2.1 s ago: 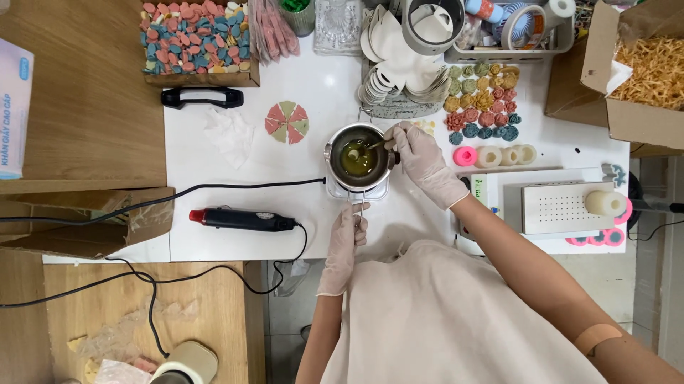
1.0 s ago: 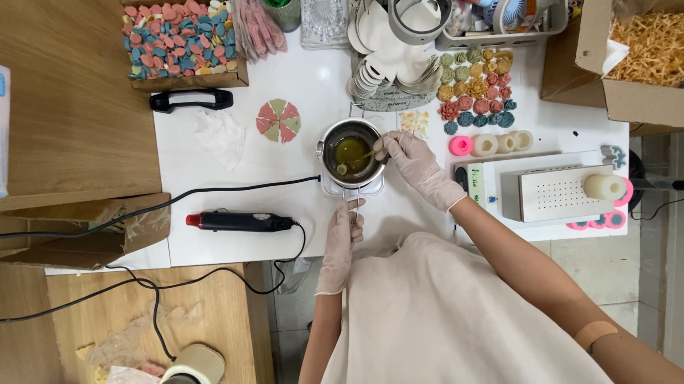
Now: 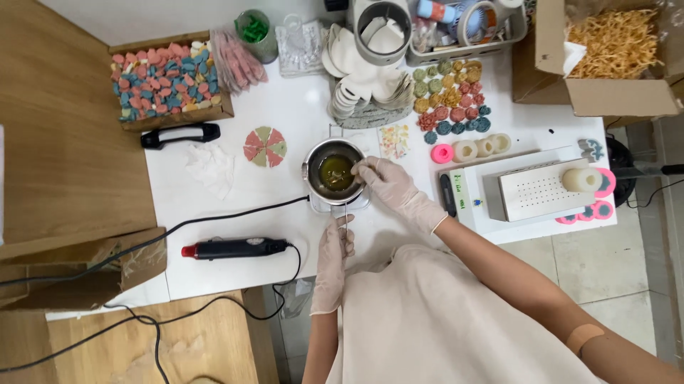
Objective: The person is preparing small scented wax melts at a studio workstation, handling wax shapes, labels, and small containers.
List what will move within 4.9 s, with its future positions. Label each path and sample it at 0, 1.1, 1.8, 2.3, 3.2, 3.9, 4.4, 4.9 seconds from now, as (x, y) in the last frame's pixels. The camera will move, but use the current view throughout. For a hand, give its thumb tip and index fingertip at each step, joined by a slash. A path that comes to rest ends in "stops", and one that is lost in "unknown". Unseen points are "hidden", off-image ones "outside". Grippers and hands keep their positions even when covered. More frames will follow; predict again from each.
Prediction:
small gold stirring spoon: (346, 174) (391, 167) stops
left hand: (332, 219)/(354, 218) (320, 242)/(293, 248) (376, 236)/(329, 234) (395, 217)/(354, 200) (413, 205)/(392, 179) (441, 208)/(418, 179) (447, 206)/(427, 177) (447, 203)/(427, 172)
right hand: (362, 171)/(355, 172) (492, 84)/(484, 65) (478, 84)/(463, 79) (474, 95)/(455, 91) (458, 140)/(446, 124) (504, 125)/(494, 111) (512, 107)/(496, 94) (504, 101)/(488, 83)

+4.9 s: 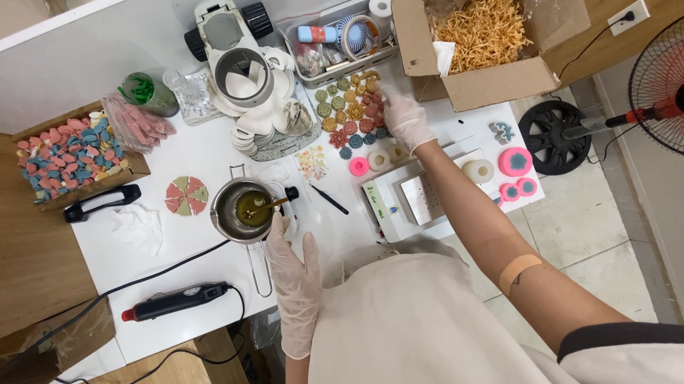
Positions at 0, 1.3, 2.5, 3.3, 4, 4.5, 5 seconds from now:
left hand: (308, 237)/(276, 215) (313, 232)/(280, 209) (317, 231)/(289, 202) (325, 216)/(299, 187) (336, 219)/(275, 193) (367, 230)/(313, 203) (428, 249)/(378, 227)
right hand: (388, 109)/(371, 94) (382, 132)/(373, 131) (348, 152)/(344, 110) (344, 133)/(332, 119) (378, 146)/(367, 114) (436, 213)/(441, 146) (486, 207)/(506, 164)

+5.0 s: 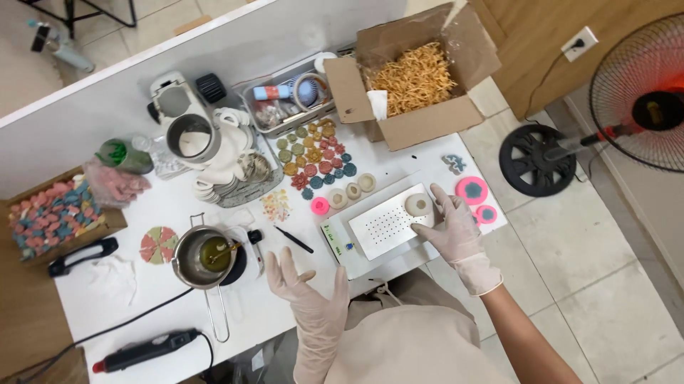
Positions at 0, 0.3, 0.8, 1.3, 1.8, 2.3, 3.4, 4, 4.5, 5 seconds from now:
tall cream cylindrical silicone mold: (418, 205) (425, 206) (365, 222) (385, 217) stops
left hand: (343, 272)/(279, 252) (351, 277)/(292, 260) (351, 274)/(299, 250) (360, 252)/(300, 219) (375, 253)/(333, 208) (376, 252)/(333, 206) (377, 247)/(337, 201) (377, 248)/(335, 202) (375, 247)/(333, 202) (372, 247)/(324, 203)
right hand: (414, 230)/(432, 188) (411, 219)/(426, 194) (358, 234)/(367, 206) (416, 234)/(429, 206) (471, 241)/(481, 236) (468, 241)/(475, 235) (456, 253)/(460, 243) (453, 261)/(456, 249) (450, 212)/(466, 210) (455, 210)/(468, 212)

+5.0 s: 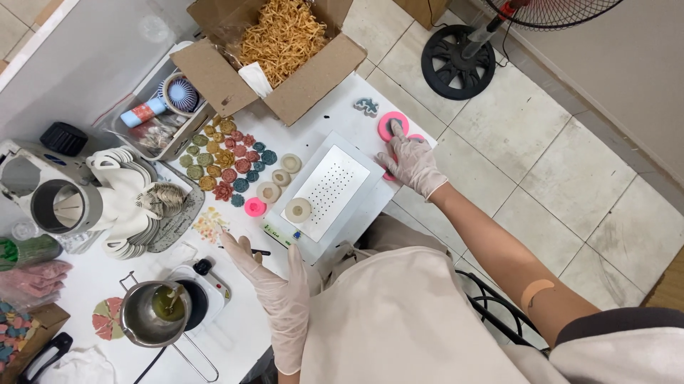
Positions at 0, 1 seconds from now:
right hand: (380, 158)/(393, 153) (360, 129)/(371, 118)

